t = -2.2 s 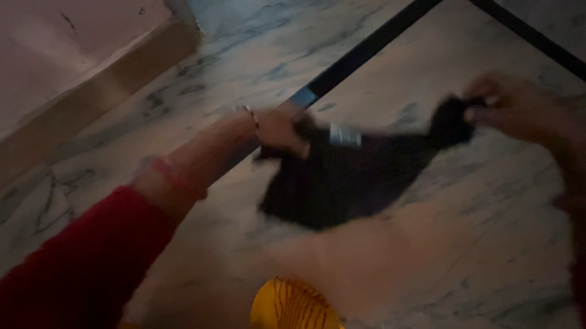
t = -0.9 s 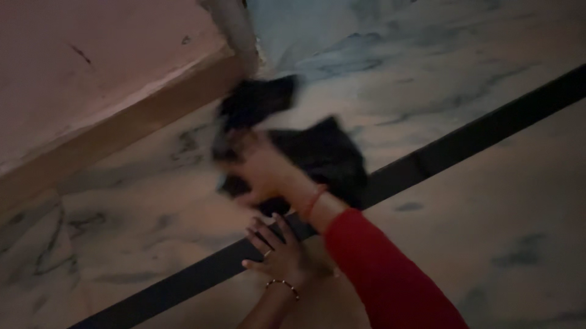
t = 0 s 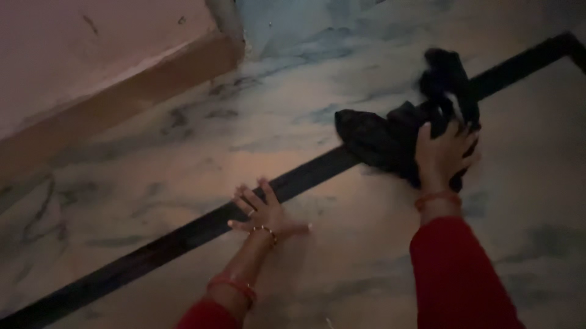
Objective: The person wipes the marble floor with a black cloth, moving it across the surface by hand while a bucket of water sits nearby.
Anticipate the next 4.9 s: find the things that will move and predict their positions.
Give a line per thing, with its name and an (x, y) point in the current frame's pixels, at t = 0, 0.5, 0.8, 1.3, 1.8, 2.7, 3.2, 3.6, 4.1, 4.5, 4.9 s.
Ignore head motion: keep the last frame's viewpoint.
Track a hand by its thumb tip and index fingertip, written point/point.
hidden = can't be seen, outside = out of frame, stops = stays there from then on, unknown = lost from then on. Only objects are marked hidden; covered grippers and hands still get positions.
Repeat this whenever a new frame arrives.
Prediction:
black cloth: (417, 128) (370, 216) (307, 246) (290, 242) (242, 229) (224, 133) (162, 204) (90, 259) (183, 134) (221, 202) (79, 303)
left hand: (312, 228)/(259, 179) (330, 235)/(321, 199) (329, 283)/(332, 252) (295, 219)/(290, 184) (239, 247)/(212, 209) (220, 168)/(211, 113) (157, 263)/(152, 222) (109, 300)/(80, 263) (195, 168)/(177, 135) (200, 280)/(204, 237) outside/(58, 307)
right hand: (426, 124)/(455, 117) (322, 236)/(357, 214) (249, 305)/(263, 260) (260, 270)/(263, 229) (287, 280)/(294, 240) (278, 163)/(262, 118) (216, 262)/(206, 205) (123, 277)/(117, 245) (219, 169)/(227, 134) (245, 273)/(254, 237) outside/(94, 316)

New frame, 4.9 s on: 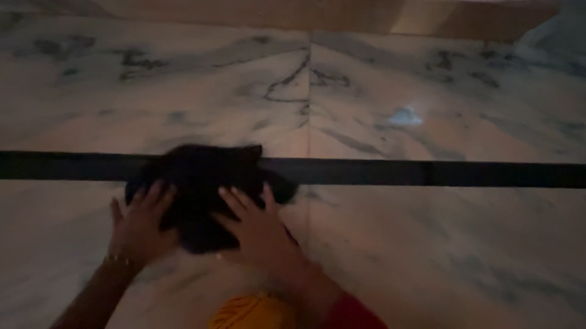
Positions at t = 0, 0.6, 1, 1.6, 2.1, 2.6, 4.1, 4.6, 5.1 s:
black cloth: (203, 192) (375, 131) (334, 223) (242, 94) (371, 158) (331, 267) (375, 111) (329, 266) (316, 205)
left hand: (185, 229)/(175, 182) (357, 167)/(361, 123) (293, 274)/(306, 229) (229, 121)/(218, 83) (339, 191)/(361, 160) (292, 308)/(297, 274) (359, 136)/(362, 101) (294, 313)/(309, 267) (303, 226)/(284, 186)
right hand: (222, 255)/(221, 214) (365, 180)/(392, 149) (318, 291)/(342, 258) (259, 143)/(268, 112) (363, 215)/(394, 180) (379, 315)/(377, 282) (365, 147)/(383, 125) (314, 316)/(325, 288) (319, 235)/(325, 204)

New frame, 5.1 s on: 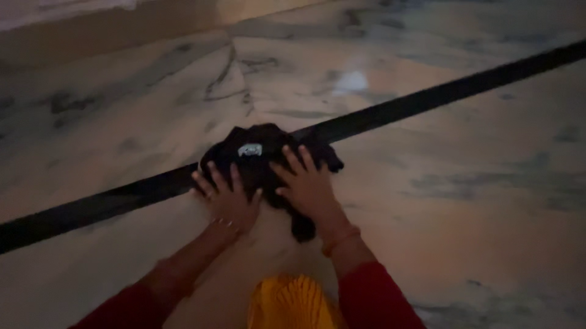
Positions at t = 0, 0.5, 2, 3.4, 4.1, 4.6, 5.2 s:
black cloth: (266, 169) (385, 207) (434, 205) (273, 314) outside outside (214, 309)
left hand: (261, 191)/(232, 164) (365, 230)/(359, 191) (416, 252)/(400, 220) outside/(217, 314) outside outside outside/(150, 312)
right hand: (277, 193)/(273, 165) (380, 234)/(398, 202) (430, 217)/(445, 193) outside/(287, 309) outside outside outside/(214, 305)

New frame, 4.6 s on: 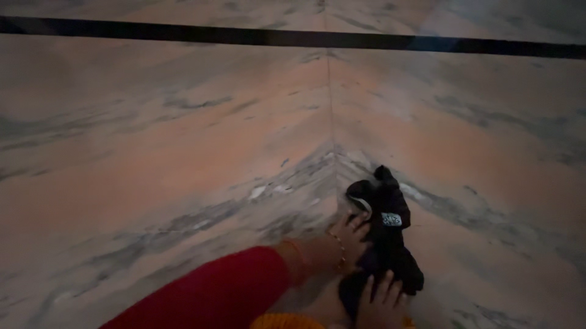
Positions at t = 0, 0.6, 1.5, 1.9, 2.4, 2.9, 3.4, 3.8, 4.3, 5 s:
black cloth: (383, 242) (281, 143) (225, 199) (216, 157) (226, 106) (222, 137) (106, 258) (177, 160) (341, 234) (284, 269)
left hand: (354, 269)/(365, 239) (238, 162)/(234, 138) (164, 266)/(167, 226) (185, 190)/(162, 143) (223, 104)/(192, 79) (195, 144)/(187, 121) (80, 271)/(49, 248) (165, 153)/(144, 133) (310, 267)/(314, 225) (220, 252)/(243, 232)
right hand: (357, 297)/(371, 270) (282, 172)/(282, 142) (239, 267)/(231, 231) (221, 196)/(212, 161) (228, 137)/(232, 102) (220, 176)/(227, 142) (145, 304)/(116, 273) (189, 202)/(189, 157) (342, 287)/(371, 252) outside/(279, 296)

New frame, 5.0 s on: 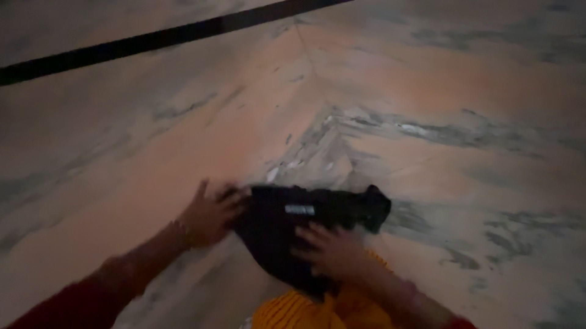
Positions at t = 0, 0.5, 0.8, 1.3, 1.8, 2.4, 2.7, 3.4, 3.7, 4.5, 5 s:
black cloth: (298, 228) (395, 152) (433, 227) (442, 297) (463, 210) (503, 193) (486, 183) (559, 254) (569, 284) outside (476, 215)
left hand: (233, 231)/(248, 207) (378, 167)/(373, 145) (403, 254)/(412, 228) (398, 272)/(386, 273) (466, 259)/(433, 198) (495, 226)/(501, 192) (484, 252)/(486, 228) (432, 263)/(416, 229) (388, 232)/(359, 206) (406, 251)/(381, 216) (405, 259)/(381, 222)
right hand: (319, 279)/(300, 254) (399, 184)/(405, 152) (456, 270)/(448, 235) (513, 293)/(482, 274) (446, 224)/(460, 196) (508, 167)/(522, 153) (437, 177)/(450, 153) (583, 252)/outside (545, 302)/(574, 277) outside (468, 202)/(481, 181)

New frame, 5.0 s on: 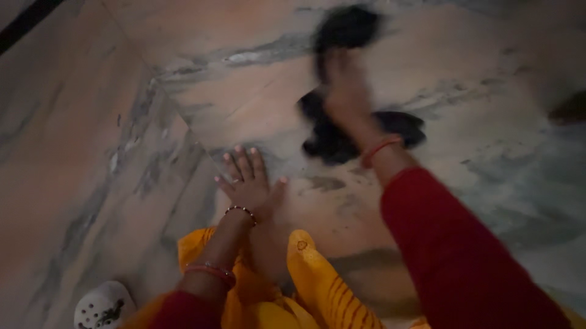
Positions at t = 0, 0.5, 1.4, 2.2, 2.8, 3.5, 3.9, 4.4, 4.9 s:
black cloth: (348, 96) (471, 139) (308, 177) (190, 86) (104, 222) (72, 180) (56, 62) (112, 42) outside
left hand: (285, 178)/(253, 150) (253, 167)/(212, 143) (286, 161)/(272, 141) (141, 102)/(151, 73) (84, 224)/(38, 213) (109, 133)/(46, 122) (136, 58)/(66, 0) (133, 97)/(127, 59) outside
right hand: (335, 85)/(340, 53) (488, 141)/(502, 109) (293, 212)/(281, 185) (213, 118)/(206, 80) (141, 248)/(125, 217) (192, 150)/(189, 115) (188, 156)/(186, 116) (197, 152)/(195, 116) (195, 147)/(190, 113)

